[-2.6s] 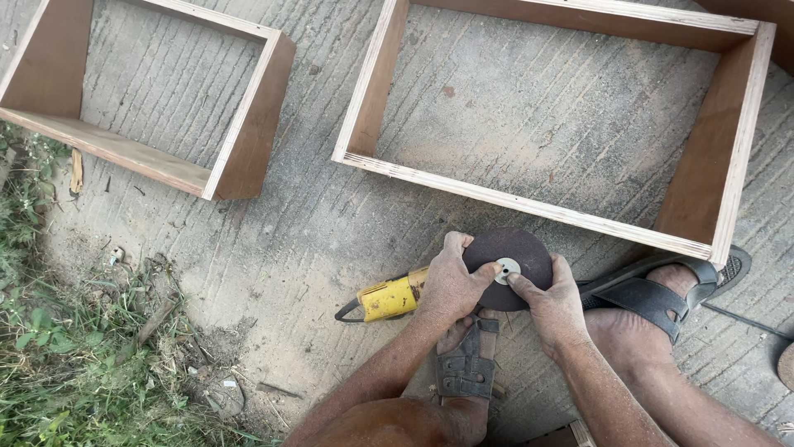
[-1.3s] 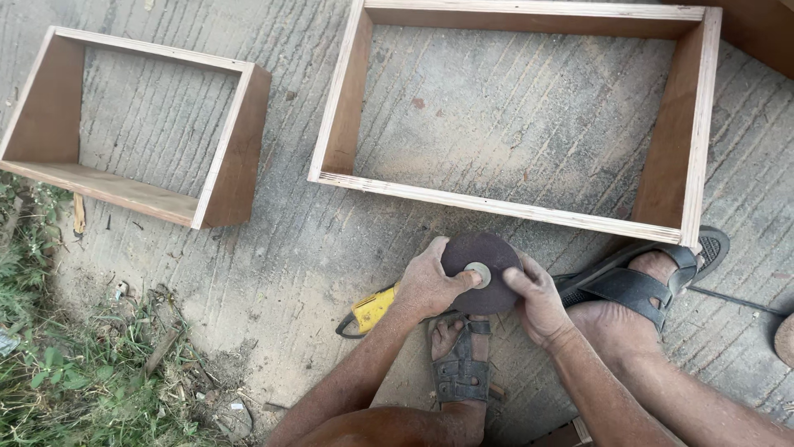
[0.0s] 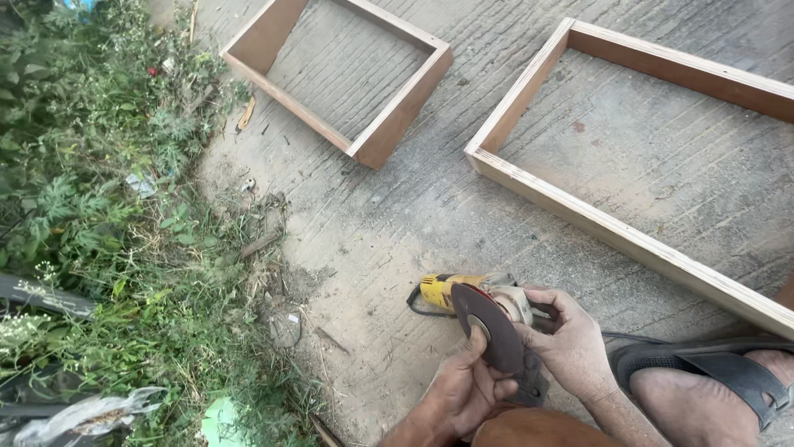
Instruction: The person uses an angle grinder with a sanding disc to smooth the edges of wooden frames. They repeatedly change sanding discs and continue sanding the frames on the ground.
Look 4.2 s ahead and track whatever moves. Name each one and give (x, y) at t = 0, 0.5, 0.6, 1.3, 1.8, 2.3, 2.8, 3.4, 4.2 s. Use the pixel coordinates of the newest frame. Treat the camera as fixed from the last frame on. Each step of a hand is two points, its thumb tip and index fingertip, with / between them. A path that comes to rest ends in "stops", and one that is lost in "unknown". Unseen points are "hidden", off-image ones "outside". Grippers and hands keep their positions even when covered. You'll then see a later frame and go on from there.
yellow angle grinder: (466, 289) (457, 291) (457, 289) (516, 293) (536, 296) (523, 270) (461, 282) (468, 289) (469, 291)
dark purple sanding disc: (485, 328) (459, 343) (460, 339) (494, 321) (503, 320) (497, 294) (500, 323) (553, 303) (559, 303)
round silver lock nut: (478, 329) (479, 324) (479, 323) (480, 316) (486, 310) (488, 297) (492, 329) (552, 303) (556, 304)
left hand: (474, 326)/(506, 329) (448, 337)/(481, 337) (450, 334)/(475, 329) (481, 321)/(478, 284) (491, 310)/(533, 271) (489, 300)/(475, 255) (493, 321)/(484, 305) (555, 305)/(537, 275) (569, 312)/(534, 251)
right hand: (513, 323)/(524, 294) (483, 336)/(499, 301) (484, 336)/(498, 300) (519, 310)/(527, 283) (531, 299)/(539, 277) (534, 284)/(536, 265) (527, 306)/(536, 287) (584, 311)/(576, 302) (550, 334)/(611, 288)

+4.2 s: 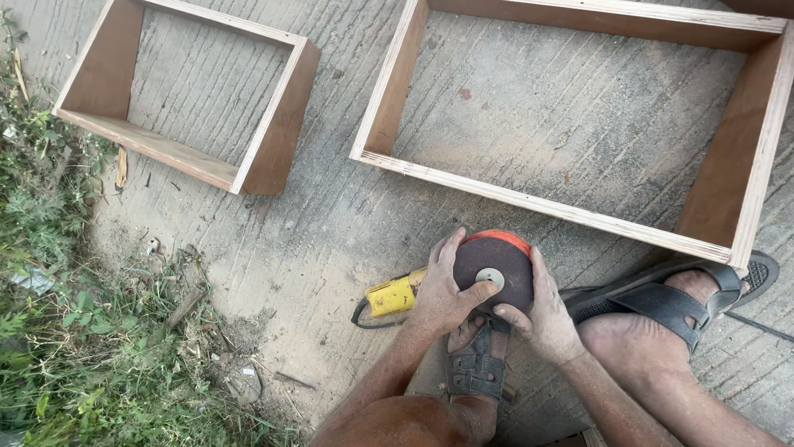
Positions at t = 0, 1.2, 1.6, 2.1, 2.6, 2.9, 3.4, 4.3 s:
dark purple sanding disc: (493, 277) (502, 271) (503, 271) (512, 268) (504, 271) (512, 271) (511, 275) (498, 274)
round silver lock nut: (489, 281) (501, 275) (502, 274) (511, 270) (497, 275) hidden hidden (496, 276)
left hand: (500, 288)/(457, 231) (484, 267)/(468, 235) (494, 270)/(472, 246) (496, 269)/(476, 243) (497, 301)/(495, 225) (491, 335)/(522, 250) (497, 325)/(525, 258) (490, 276)/(474, 227)
right hand: (493, 309)/(538, 245) (514, 280)/(543, 241) (515, 277)/(525, 261) (527, 272)/(532, 259) (510, 274)/(519, 261) stops

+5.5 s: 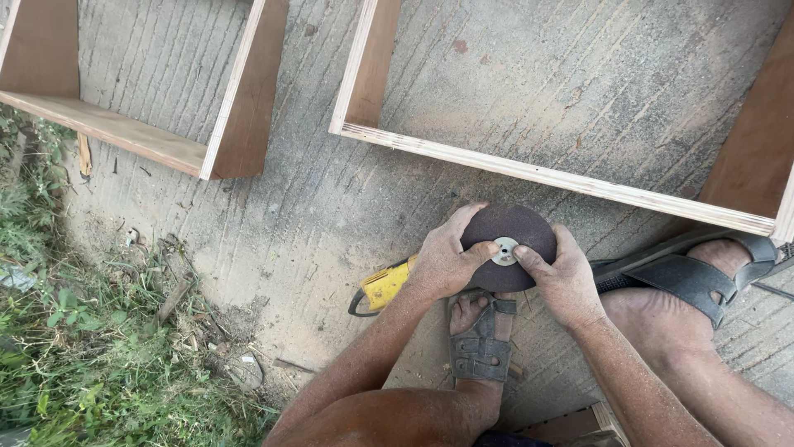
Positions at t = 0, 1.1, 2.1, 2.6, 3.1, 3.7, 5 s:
yellow angle grinder: (397, 278) (392, 280) (391, 280) (395, 279) (389, 292) (398, 290) hidden
dark purple sanding disc: (507, 248) (503, 250) (504, 249) (505, 250) (479, 296) (432, 325) hidden
round silver lock nut: (505, 251) (499, 254) (499, 252) (501, 252) (476, 300) (424, 328) hidden
left hand: (503, 248)/(483, 204) (494, 262)/(477, 204) (513, 257)/(475, 216) (507, 254)/(473, 211) (481, 307)/(446, 269) (422, 331)/(435, 312) (510, 250)/(492, 192)
right hand: (516, 245)/(531, 239) (514, 248)/(533, 238) (517, 247)/(526, 239) (518, 239)/(505, 237) (495, 265)/(486, 247) (438, 302)/(447, 267) (494, 209)/(497, 192)

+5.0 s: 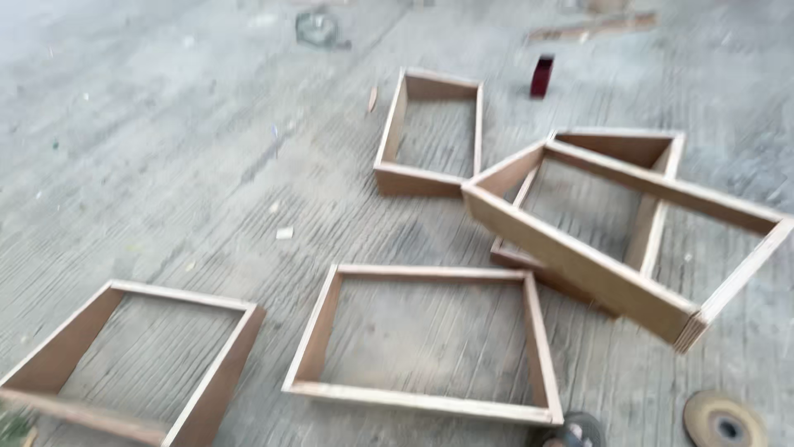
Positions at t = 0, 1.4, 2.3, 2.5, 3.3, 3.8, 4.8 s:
dark purple sanding disc: hidden hidden outside outside outside (444, 411) (415, 434)
round silver lock nut: hidden hidden outside outside outside (436, 414) (410, 442)
left hand: outside/(398, 429) (425, 421)/(424, 376) outside outside outside/(445, 423) (433, 413)/(445, 402) (413, 437)/(417, 431)

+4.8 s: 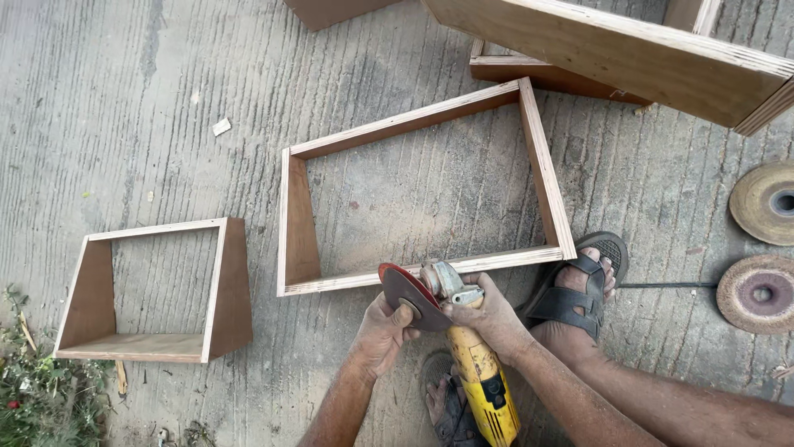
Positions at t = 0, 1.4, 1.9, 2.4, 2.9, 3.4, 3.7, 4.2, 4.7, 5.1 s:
yellow angle grinder: (471, 354) (486, 359) (487, 384) (490, 381) (489, 380) (487, 382) (483, 385) (481, 388) (475, 378) (477, 381)
dark purple sanding disc: (412, 300) (458, 289) (437, 341) (451, 330) (466, 324) (463, 329) (456, 332) (460, 336) (461, 313) (466, 312)
round silver lock nut: (408, 309) (455, 297) (435, 348) (446, 339) (465, 331) (462, 335) (454, 338) (462, 342) (461, 320) (467, 320)
left hand: (407, 308)/(416, 293) (458, 298)/(432, 257) (434, 346)/(421, 316) (447, 337)/(434, 314) (466, 335)/(432, 303) (460, 342)/(420, 305) (452, 344)/(418, 306) (456, 350)/(432, 307) (455, 327)/(433, 292) (457, 329)/(435, 292)
right hand: (447, 310)/(460, 286) (493, 295)/(460, 297) (468, 329)/(454, 311) (489, 324)/(487, 302) (496, 331)/(503, 304) (491, 341)/(503, 305) (471, 346)/(482, 312) (469, 345)/(478, 294) (465, 326)/(471, 276) (474, 327)/(481, 273)

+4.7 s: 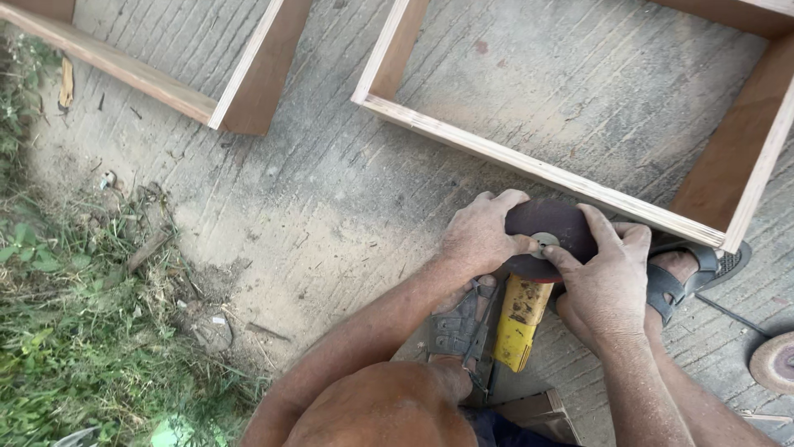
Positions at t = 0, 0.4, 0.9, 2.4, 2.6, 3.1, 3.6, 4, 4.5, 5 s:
yellow angle grinder: (525, 305) (521, 308) (522, 308) (526, 309) (526, 309) (525, 311) (522, 319) (527, 328) (541, 331) (540, 329)
dark purple sanding disc: (548, 240) (552, 242) (552, 243) (567, 248) (566, 249) (566, 246) (540, 257) (516, 260) (510, 260) (509, 258)
round silver lock nut: (543, 246) (548, 249) (546, 248) (561, 252) (563, 251) (563, 248) (537, 260) (513, 263) (506, 263) (506, 261)
left hand: (538, 251)/(523, 202) (541, 253)/(529, 203) (540, 251)/(529, 200) (554, 258)/(535, 205) (556, 256)/(533, 211) (554, 250)/(526, 204) (534, 260)/(523, 227) (510, 263)/(491, 225) (502, 263)/(486, 232) (500, 258)/(478, 233)
right hand: (546, 255)/(586, 209) (549, 259)/(592, 211) (550, 258)/(590, 211) (570, 255)/(596, 215) (572, 254)/(601, 215) (576, 252)/(587, 233) (554, 261)/(555, 240) (524, 265)/(533, 236) (516, 263)/(531, 236) (516, 259)/(527, 236)

